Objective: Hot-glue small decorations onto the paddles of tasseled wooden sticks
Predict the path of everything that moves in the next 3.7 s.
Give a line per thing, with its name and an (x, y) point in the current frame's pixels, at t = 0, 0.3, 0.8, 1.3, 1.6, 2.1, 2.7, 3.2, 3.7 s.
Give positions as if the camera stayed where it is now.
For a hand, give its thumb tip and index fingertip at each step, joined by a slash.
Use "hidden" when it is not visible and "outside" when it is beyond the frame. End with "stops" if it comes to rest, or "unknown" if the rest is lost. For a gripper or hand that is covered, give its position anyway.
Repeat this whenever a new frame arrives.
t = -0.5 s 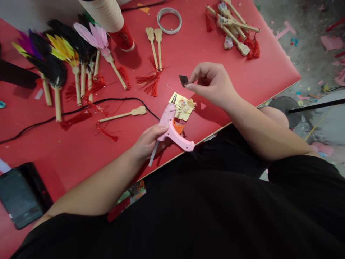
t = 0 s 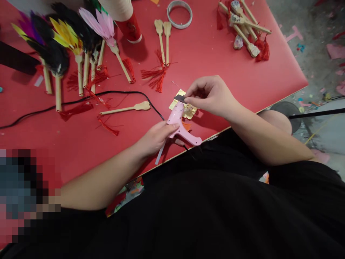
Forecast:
small gray metal blade: (180, 99) (190, 82) (188, 90) (188, 101) (193, 85) (191, 87) (190, 100) (199, 90) (189, 94)
left hand: (182, 123)/(182, 132) (183, 125)/(183, 134) (183, 125)/(182, 134) (183, 127)/(184, 136) (183, 127)/(185, 134) (185, 129)/(188, 133) (180, 126)/(188, 115) (178, 124)/(187, 113) (178, 124)/(186, 117)
right hand: (178, 103)/(187, 98) (185, 88)/(197, 84) (182, 95)/(194, 91) (189, 104)/(196, 99) (188, 92)/(200, 87) (185, 91)/(199, 89) (190, 104)/(197, 98) (195, 93)/(203, 89) (190, 94)/(194, 91)

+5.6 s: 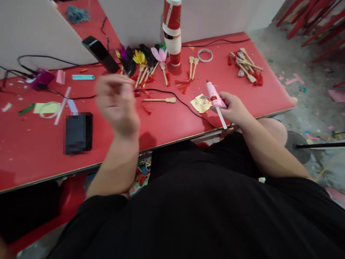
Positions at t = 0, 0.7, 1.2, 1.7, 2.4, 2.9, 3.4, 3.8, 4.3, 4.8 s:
pink hot glue gun: (215, 97) (209, 104) (218, 93) (222, 96) (214, 98) (223, 93) (230, 91) (236, 89) (227, 96) (221, 97)
wooden paddle stick with red tassel: (163, 100) (163, 100) (169, 98) (168, 98) (163, 87) (170, 91) (180, 84) (189, 91) (202, 87) (203, 91)
right hand: (210, 109)/(217, 105) (210, 116)/(215, 111) (214, 103)/(216, 100) (218, 106)/(216, 102) (207, 105)/(211, 106) (209, 105)/(217, 102) unknown

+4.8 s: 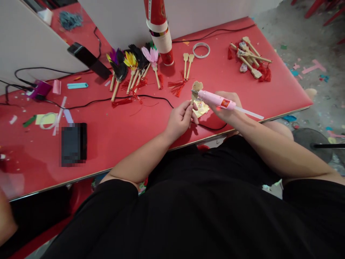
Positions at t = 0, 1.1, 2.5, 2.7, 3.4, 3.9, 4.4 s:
pink hot glue gun: (216, 101) (237, 89) (217, 104) (217, 105) (219, 105) (240, 87) (217, 110)
left hand: (195, 103)/(195, 111) (192, 107)/(195, 110) stops
right hand: (198, 100)/(214, 107) (215, 92)/(220, 95) (212, 105)/(215, 106) (213, 106)/(215, 106) (214, 106)/(216, 107) (222, 86)/(233, 94) (211, 110)/(217, 110)

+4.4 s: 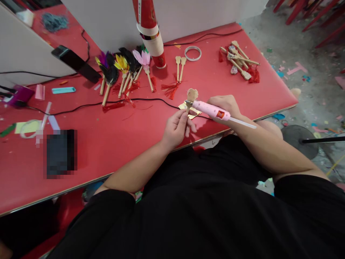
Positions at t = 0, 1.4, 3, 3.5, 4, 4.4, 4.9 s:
pink hot glue gun: (211, 111) (209, 112) (218, 106) (225, 91) (225, 90) (223, 92) (222, 93)
right hand: (205, 111)/(211, 111) (205, 104)/(208, 109) (210, 105)/(216, 109) (206, 98)/(214, 105) (209, 99)/(217, 102) (208, 101)/(215, 103) unknown

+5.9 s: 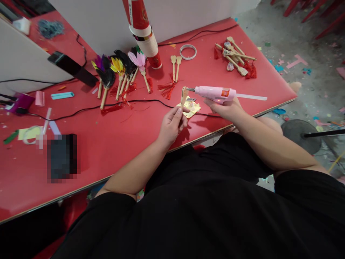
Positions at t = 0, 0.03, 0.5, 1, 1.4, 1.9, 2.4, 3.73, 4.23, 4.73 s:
pink hot glue gun: (215, 94) (215, 94) (211, 97) (211, 96) (211, 102) (209, 105) (211, 105) (215, 95) (229, 87) (213, 99)
right hand: (198, 103)/(207, 102) (198, 103)/(207, 101) (195, 108)/(206, 106) (196, 108)/(208, 102) (196, 105)/(212, 103) (202, 111)/(210, 105) (202, 108)/(211, 110) (196, 103)/(207, 106) (206, 97)/(223, 101) (201, 104)/(206, 106)

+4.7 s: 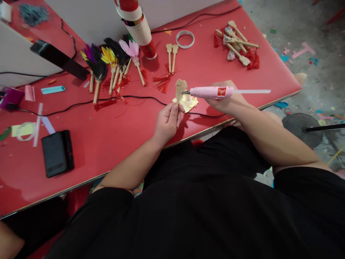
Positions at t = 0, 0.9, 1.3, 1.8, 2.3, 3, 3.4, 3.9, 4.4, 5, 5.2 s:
pink hot glue gun: (212, 92) (219, 81) (218, 91) (215, 99) (210, 98) (217, 91) (217, 94) (226, 95) (226, 99) (234, 95) (227, 96)
wooden paddle stick with red tassel: (180, 94) (182, 95) (181, 93) (181, 93) (181, 93) (181, 94) (185, 96) (190, 106) (186, 106) (185, 103) (187, 106)
left hand: (179, 103)/(183, 113) (180, 105)/(183, 117) (181, 104)/(186, 111) (180, 104)/(186, 103) (180, 103)/(187, 107) (180, 103)/(188, 110) (183, 105)/(192, 112) (186, 110)/(191, 120) (185, 110)/(189, 119) (181, 109)/(185, 121) (183, 111)/(186, 122)
right hand: (199, 98)/(204, 99) (200, 100)/(214, 100) (195, 100)/(207, 101) (201, 99)/(216, 101) (199, 97)/(213, 99) (194, 95)/(203, 99) (199, 97)/(215, 100) (218, 100)/(227, 97) (216, 105)/(228, 99) (212, 104)/(230, 101) (214, 103)/(229, 100)

